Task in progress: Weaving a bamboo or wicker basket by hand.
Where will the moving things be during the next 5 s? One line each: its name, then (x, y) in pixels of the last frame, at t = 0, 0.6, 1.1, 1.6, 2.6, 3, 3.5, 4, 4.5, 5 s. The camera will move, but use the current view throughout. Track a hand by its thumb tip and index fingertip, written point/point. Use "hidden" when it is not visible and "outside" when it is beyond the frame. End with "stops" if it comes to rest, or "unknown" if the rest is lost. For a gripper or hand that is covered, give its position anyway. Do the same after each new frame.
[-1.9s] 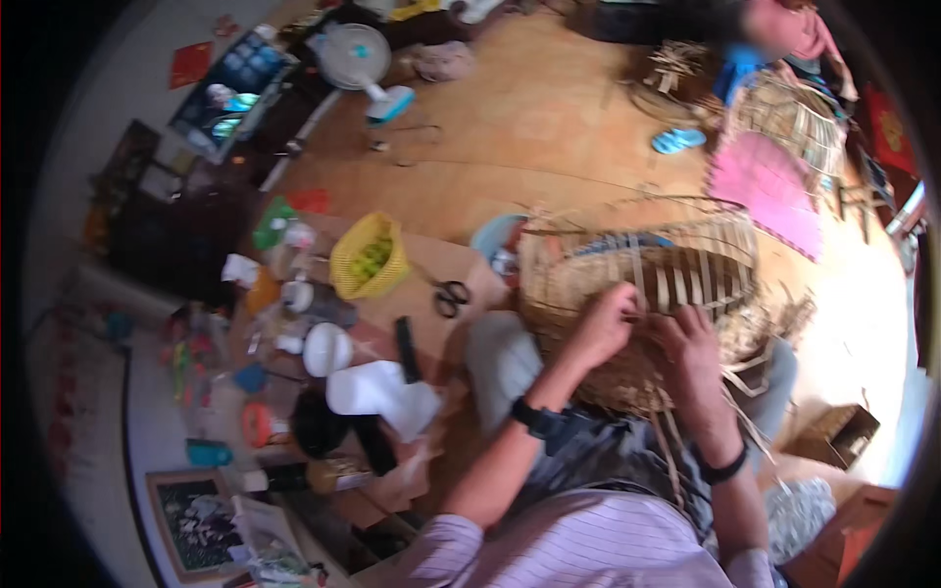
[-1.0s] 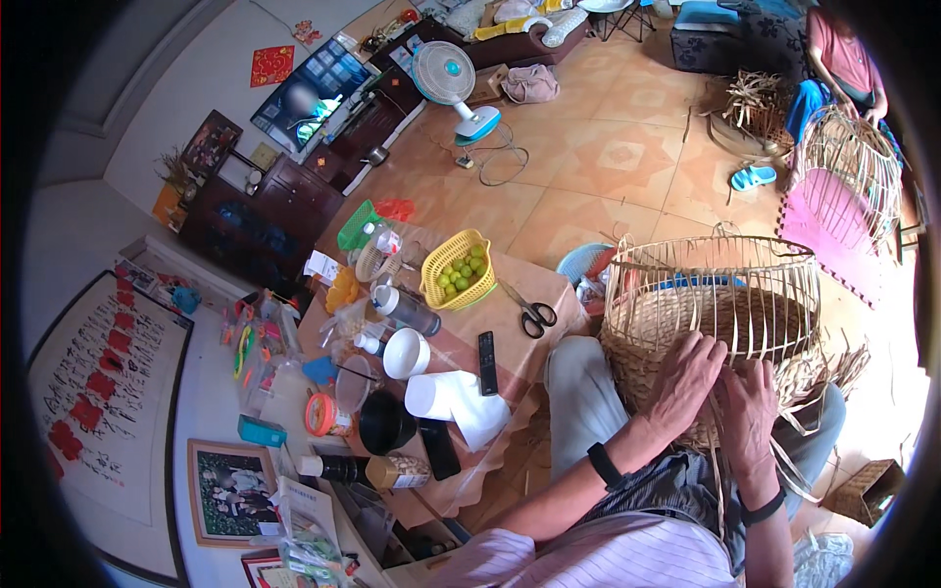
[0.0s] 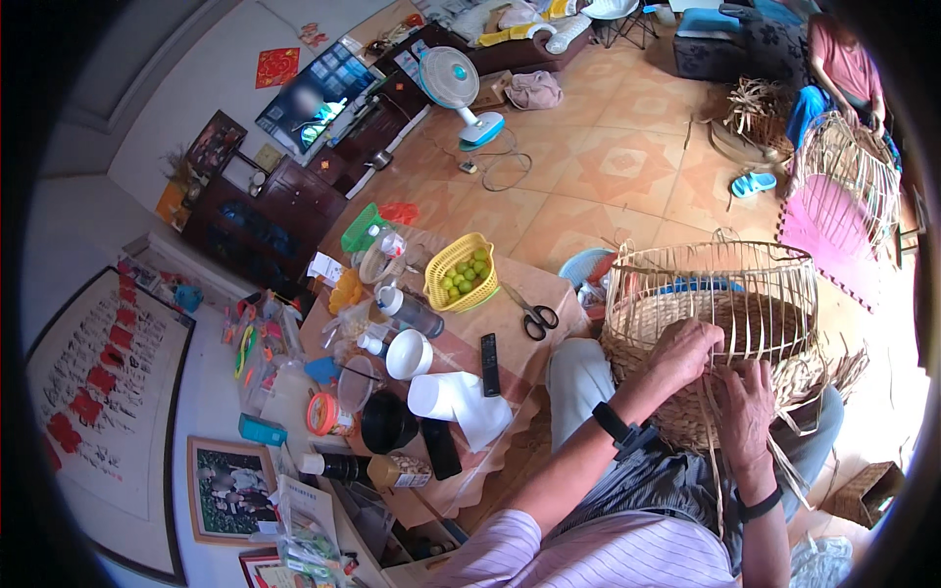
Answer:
left hand: (703, 351)/(713, 346) (698, 362)/(712, 354) (698, 363)/(712, 355) (705, 363)/(722, 355) (722, 354)/(718, 346) (726, 350)/(720, 352) (722, 349)/(710, 352) (709, 364)/(720, 349) (718, 384)/(735, 363) (717, 377)/(737, 361)
right hand: (726, 388)/(726, 371) (725, 397)/(724, 371) (704, 428)/(698, 417) (739, 329)/(731, 340) (725, 296)/(728, 302) (728, 304)/(729, 311) (746, 332)/(752, 317) (756, 396)/(760, 387) (785, 377)/(774, 387) (766, 413)/(776, 392)

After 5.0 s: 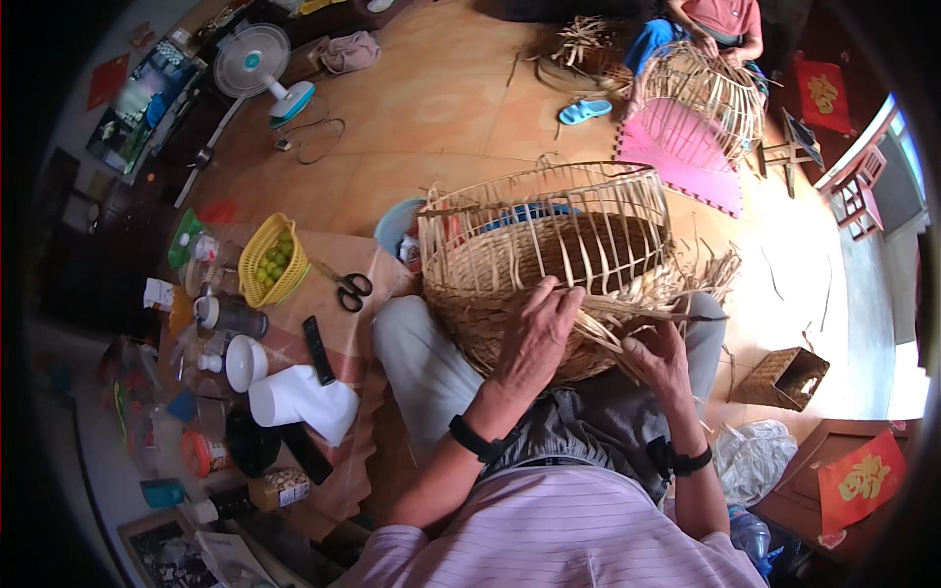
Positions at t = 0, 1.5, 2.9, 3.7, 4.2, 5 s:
left hand: (560, 309)/(579, 287) (576, 303)/(568, 289) (568, 317)/(565, 282) (575, 296)/(575, 284) (579, 279)/(572, 277) (563, 322)/(574, 290)
right hand: (631, 336)/(637, 310) (641, 377)/(630, 365) (572, 228)/(576, 236) (580, 241)/(579, 225) (615, 253)/(621, 237) (659, 263)/(646, 261)

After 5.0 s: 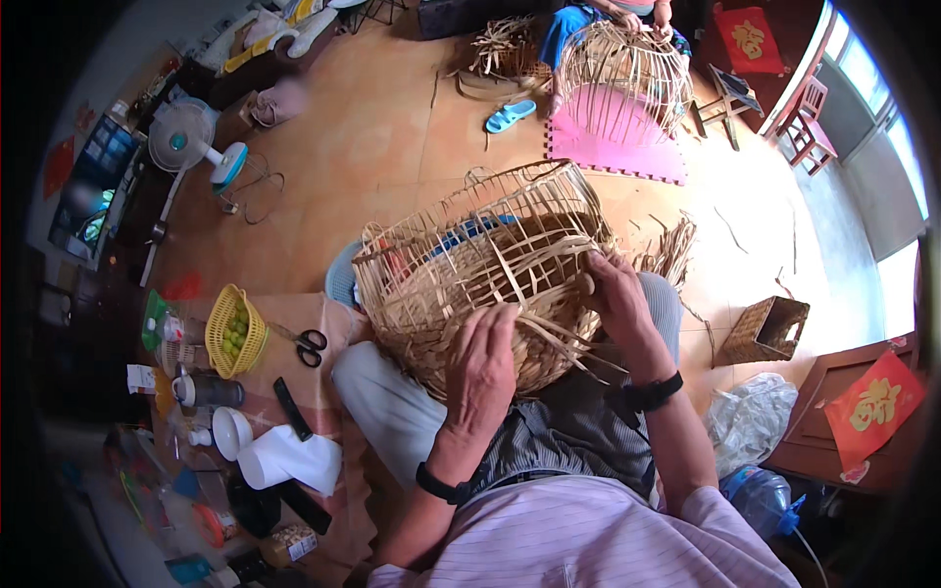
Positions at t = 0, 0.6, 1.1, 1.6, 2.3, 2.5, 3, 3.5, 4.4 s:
left hand: (503, 340)/(506, 308) (510, 326)/(525, 296) (513, 317)/(523, 301) (512, 316)/(526, 294) (514, 315)/(524, 299) (521, 323)/(527, 303) (519, 313)/(520, 309) (525, 314)/(525, 312) (533, 311)/(531, 306)
right hand: (592, 259)/(579, 260) (633, 276)/(608, 293) (678, 285)/(653, 294) (592, 330)/(580, 323) (586, 366)/(572, 375) (603, 327)/(577, 341) (544, 319)/(549, 306) (506, 246)/(516, 252) (522, 251)/(519, 239)

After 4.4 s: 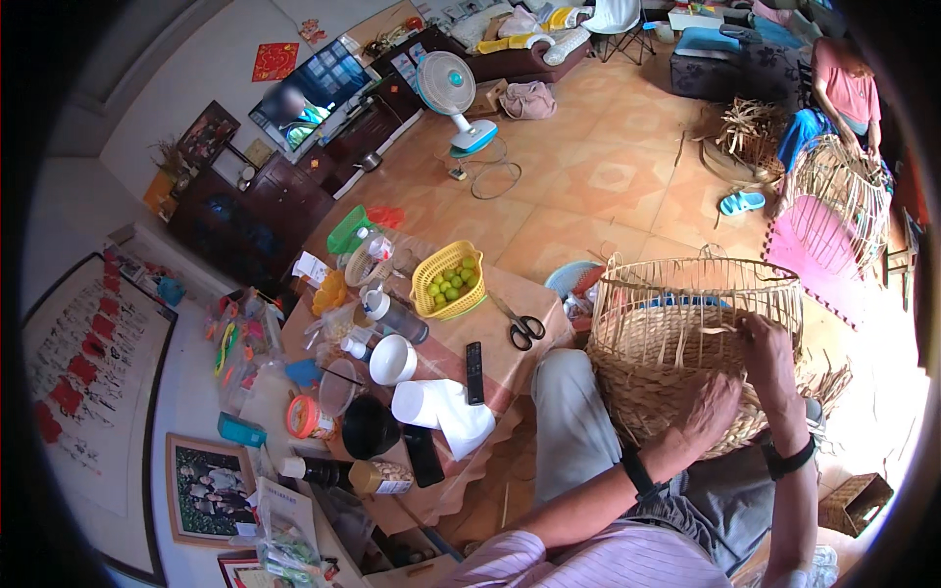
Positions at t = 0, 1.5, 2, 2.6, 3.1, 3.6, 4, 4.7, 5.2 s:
left hand: (726, 390)/(727, 385) (735, 391)/(731, 388) (740, 392)/(730, 392) (708, 400)/(689, 402) (693, 392)/(683, 394) (682, 403)/(694, 377) (687, 395)/(700, 384) (686, 392)/(701, 382) (684, 414)/(701, 390)
right hand: (742, 336)/(745, 325) (767, 372)/(774, 390) (763, 374)/(762, 392) (734, 394)/(729, 405) (726, 389)/(718, 393) (761, 406)/(758, 404) (806, 420)/(813, 409) (691, 445)/(703, 439) (705, 443)/(700, 457)

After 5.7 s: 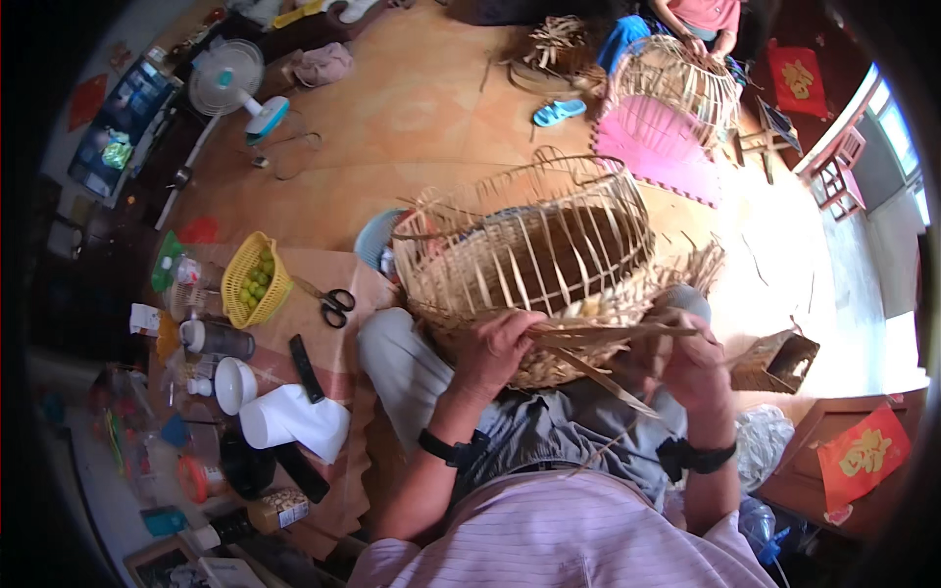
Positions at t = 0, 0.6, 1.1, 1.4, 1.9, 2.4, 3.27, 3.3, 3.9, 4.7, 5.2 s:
partly woven wicker basket: (529, 273) (525, 270) (525, 270) (525, 272) (524, 270) (526, 266) (550, 259) (551, 256) (547, 263) (551, 263) (555, 254)
left hand: (526, 338)/(541, 317) (529, 338)/(543, 315) (533, 337)/(544, 314) (532, 339)/(545, 316) (533, 339)/(545, 316) (531, 340)/(542, 316) (496, 347)/(493, 324) (497, 346)/(493, 323) (489, 348)/(477, 326) (497, 354)/(481, 328) (501, 340)/(500, 322)
right hand: (689, 317)/(658, 321) outside outside outside outside (708, 252)/(699, 242) (648, 411)/(647, 410) (648, 411)/(646, 410) (650, 389)/(651, 382) (664, 356)/(662, 355) (687, 377)/(686, 384)

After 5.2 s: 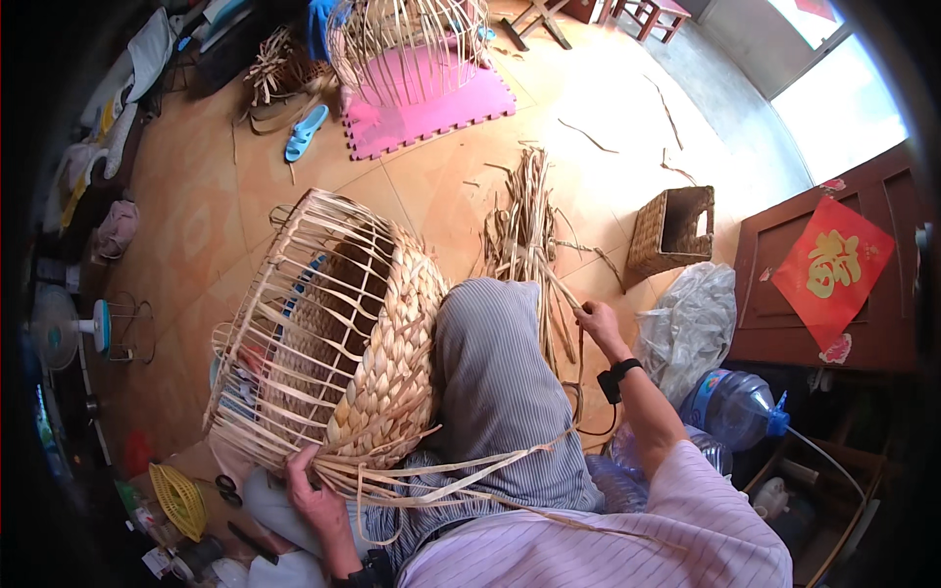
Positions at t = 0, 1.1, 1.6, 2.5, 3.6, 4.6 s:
partly woven wicker basket: (326, 332) (290, 395) (269, 444) (283, 411) stops
single dried reed strand: (565, 290) (596, 233) (375, 478) (372, 493) (419, 402) (437, 406)
left hand: (327, 459)/(313, 449) (337, 471)/(320, 448) (333, 520)/(333, 495) (365, 495)/(355, 480) (321, 433)/(311, 426) (332, 435)/(313, 422)
right hand: (575, 311)/(580, 316) (608, 250)/(602, 241) (446, 446)/(429, 445) (384, 505)/(370, 499) (337, 430)/(336, 430) (332, 428)/(332, 419)

